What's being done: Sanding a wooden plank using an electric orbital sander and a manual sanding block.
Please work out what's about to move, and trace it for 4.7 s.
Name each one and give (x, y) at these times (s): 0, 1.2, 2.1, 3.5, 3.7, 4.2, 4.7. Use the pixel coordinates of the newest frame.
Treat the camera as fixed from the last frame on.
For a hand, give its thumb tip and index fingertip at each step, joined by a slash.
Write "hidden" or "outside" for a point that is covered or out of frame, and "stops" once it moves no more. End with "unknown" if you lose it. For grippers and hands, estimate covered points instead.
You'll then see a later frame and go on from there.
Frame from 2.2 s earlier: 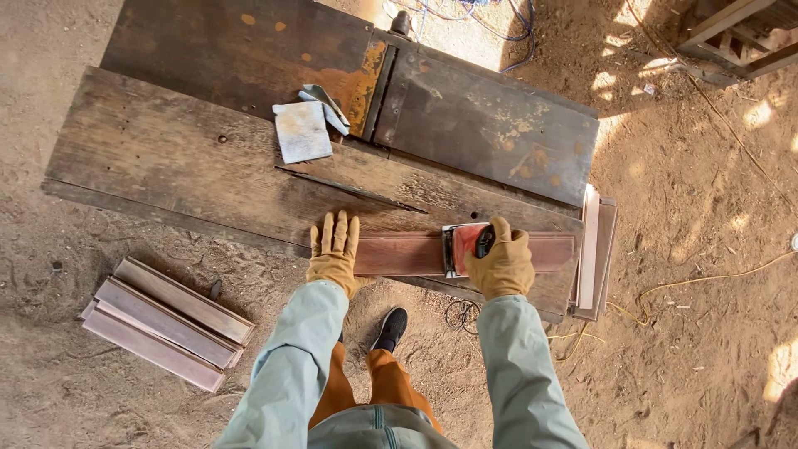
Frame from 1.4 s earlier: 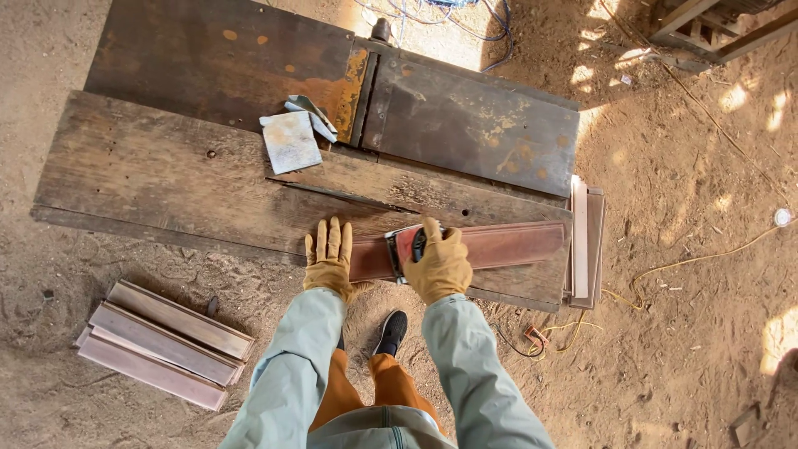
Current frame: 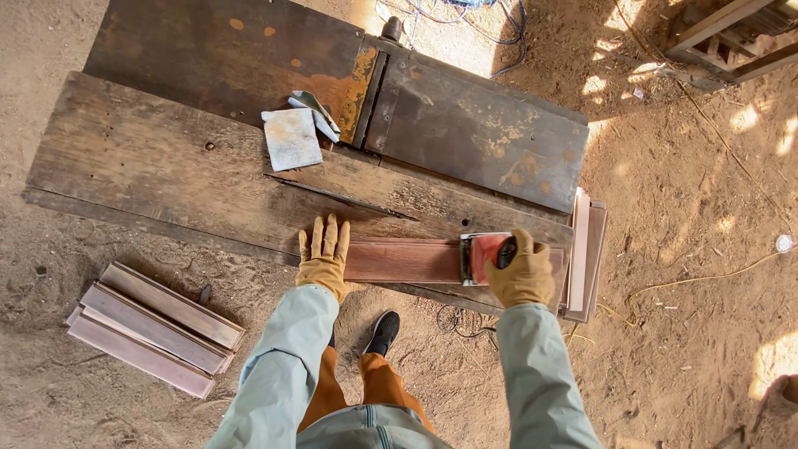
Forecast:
red electric orbital sander: (489, 258) (437, 259) (543, 260) (406, 263) (442, 264) (545, 266) (532, 259)
right hand: (488, 262)/(511, 232) (435, 264)/(455, 235) (548, 262)/(574, 235) (406, 268)/(421, 237) (443, 271)/(460, 242) (552, 270)/(578, 246) (535, 264)/(562, 233)

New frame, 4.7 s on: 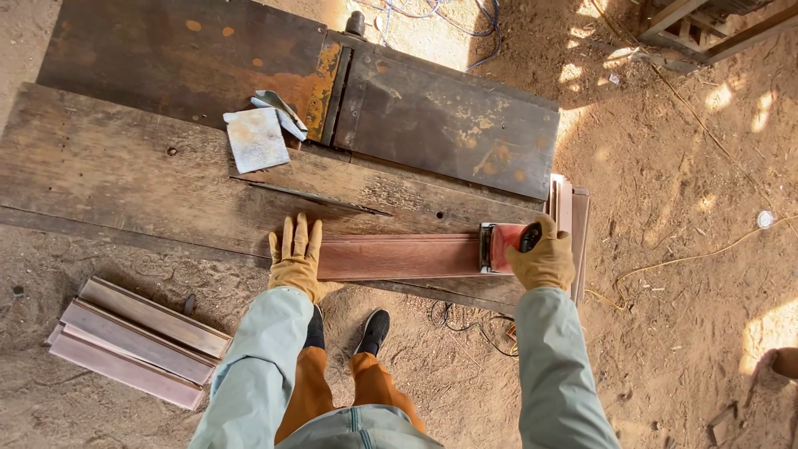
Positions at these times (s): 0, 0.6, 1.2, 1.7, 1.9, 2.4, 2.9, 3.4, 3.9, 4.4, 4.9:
red electric orbital sander: (509, 247) (415, 253) (343, 257) (347, 258) (384, 256) (513, 253) (524, 249) (453, 256) (383, 257) (393, 256) (510, 256)
left hand: (343, 289)/(314, 219) (331, 289)/(310, 216) (318, 279)/(305, 217) (337, 292)/(312, 219) (344, 287)/(311, 219) (344, 285)/(314, 216) (342, 290)/(312, 219) (343, 289)/(310, 219) (333, 289)/(303, 218) (333, 289)/(302, 220) (328, 296)/(297, 224)
right hand: (512, 252)/(537, 220) (417, 254)/(433, 221) (338, 262)/(360, 230) (345, 265)/(362, 231) (379, 256)/(399, 233) (514, 253)/(541, 229) (530, 250)/(553, 222) (452, 262)/(473, 226) (383, 260)/(398, 227) (388, 258)/(412, 230) (510, 259)/(534, 227)

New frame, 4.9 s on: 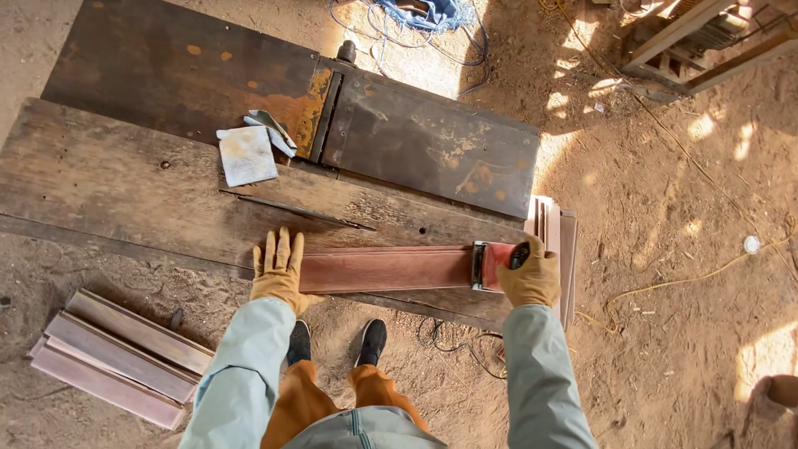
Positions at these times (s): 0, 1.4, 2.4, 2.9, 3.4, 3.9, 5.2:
red electric orbital sander: (501, 264) (369, 270) (307, 275) (300, 281) (406, 266) (367, 268) (406, 269)
reddish-brown wooden plank: (405, 268) (409, 272) (422, 263) (413, 260) (408, 266) stops
left hand: (324, 302)/(296, 232) (329, 300)/(295, 237) (284, 290)/(310, 291) (275, 291)/(310, 289) (293, 291)/(300, 294) (258, 292)/(284, 303) (298, 289)/(299, 294)
right hand: (502, 267)/(524, 236) (369, 276)/(383, 238) (311, 280)/(323, 241) (302, 289)/(311, 248) (406, 271)/(423, 238) (368, 270)/(381, 235) (408, 271)/(423, 238)

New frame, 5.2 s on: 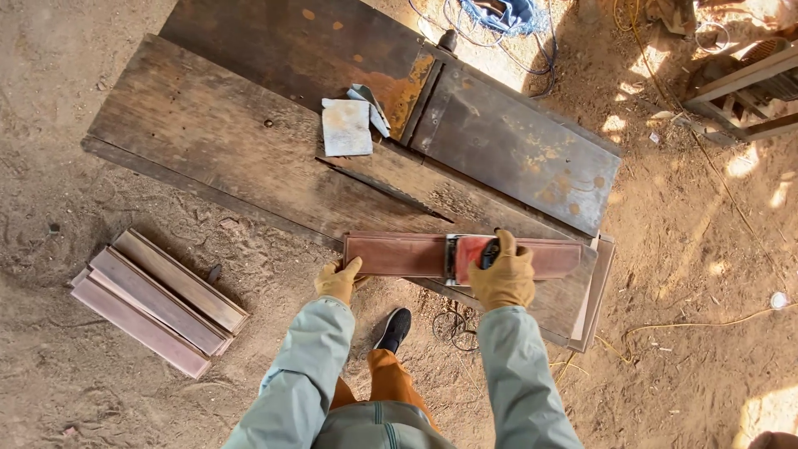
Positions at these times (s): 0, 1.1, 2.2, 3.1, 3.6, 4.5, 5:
red electric orbital sander: (474, 259) (561, 265) (435, 257) (355, 251) (370, 256) (551, 262) (560, 261)
left hand: (357, 259)/(354, 264) (353, 259)/(348, 261) (328, 253)/(340, 271) (307, 254)/(356, 262) (335, 253)/(351, 258) (339, 258)/(336, 261) (339, 258)/(335, 263)
right hand: (475, 261)/(496, 233) (562, 266)/(587, 240) (434, 261)/(457, 226) (356, 259)/(372, 221) (367, 262)/(386, 227) (553, 265)/(580, 238) (564, 263)/(588, 236)

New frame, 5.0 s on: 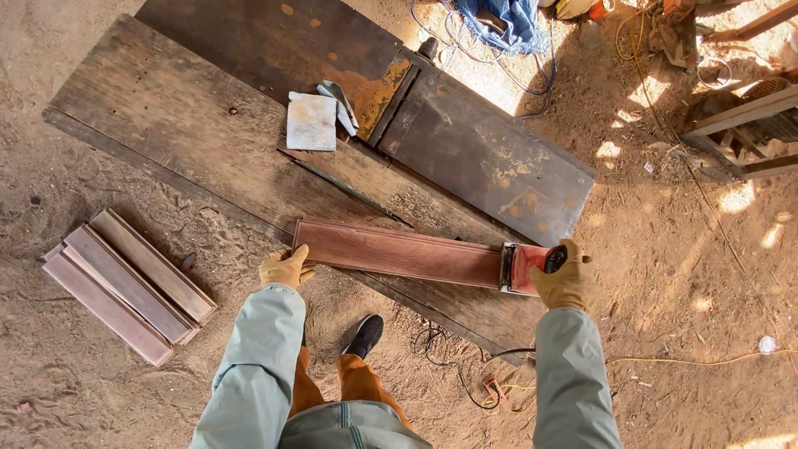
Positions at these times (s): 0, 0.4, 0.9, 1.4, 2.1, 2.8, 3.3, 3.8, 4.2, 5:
red electric orbital sander: (531, 268) (479, 257) (389, 245) (323, 234) (303, 238) (485, 259) (517, 275) (453, 278) (401, 268) (500, 298)
reddish-brown wooden plank: (428, 258) (420, 253) (411, 250) (418, 254) (415, 247) (395, 244) (392, 259) (390, 257) (398, 265) (399, 268)
left hand: (304, 246)/(301, 252) (306, 246)/(303, 250) (301, 245)/(301, 249) (260, 237)/(312, 253) (294, 245)/(313, 253) (318, 232)/(295, 205) (364, 263)/(351, 216) (347, 274)/(352, 214) (330, 273)/(347, 213) (330, 277)/(344, 216)
right hand: (534, 270)/(561, 243) (478, 263)/(504, 231) (388, 248)/(409, 214) (323, 237)/(345, 199) (298, 241)/(324, 205) (487, 261)/(515, 239) (516, 279)/(546, 260) (452, 280)/(482, 259) (396, 263)/(427, 247) (498, 304)/(530, 283)

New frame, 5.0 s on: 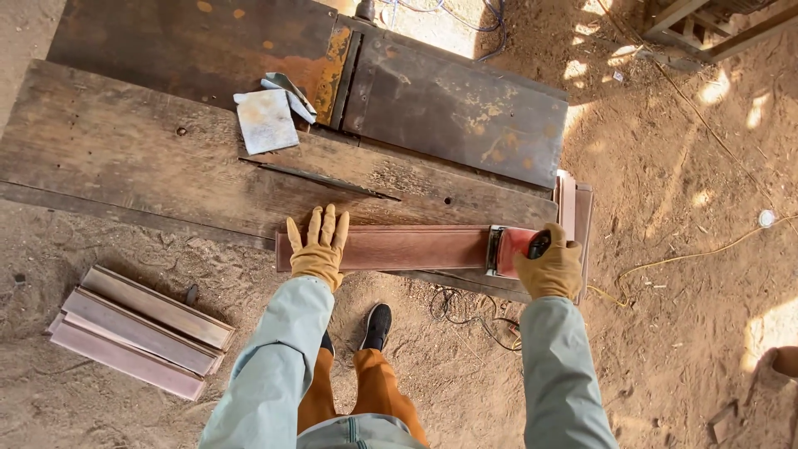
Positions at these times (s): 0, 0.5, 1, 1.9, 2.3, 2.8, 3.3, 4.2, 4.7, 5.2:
red electric orbital sander: (517, 251) (440, 245) (379, 243) (522, 230) (508, 231) (492, 239) (435, 243) (482, 238) (517, 233) (472, 238)
left hand: (346, 275)/(343, 211) (346, 272)/(338, 208) (327, 252)/(330, 202) (352, 278)/(340, 210) (351, 277)/(339, 210) (350, 277)/(339, 210) (329, 258)/(337, 210) (322, 261)/(341, 211) (317, 255)/(339, 210) (316, 253)/(340, 211)
right hand: (516, 257)/(543, 228) (441, 249)/(460, 218) (376, 246)/(396, 218) (526, 231)/(549, 203) (510, 234)/(530, 201) (491, 245)/(511, 212) (434, 245)/(454, 211) (484, 241)/(506, 210) (522, 240)/(539, 206) (476, 243)/(487, 209)

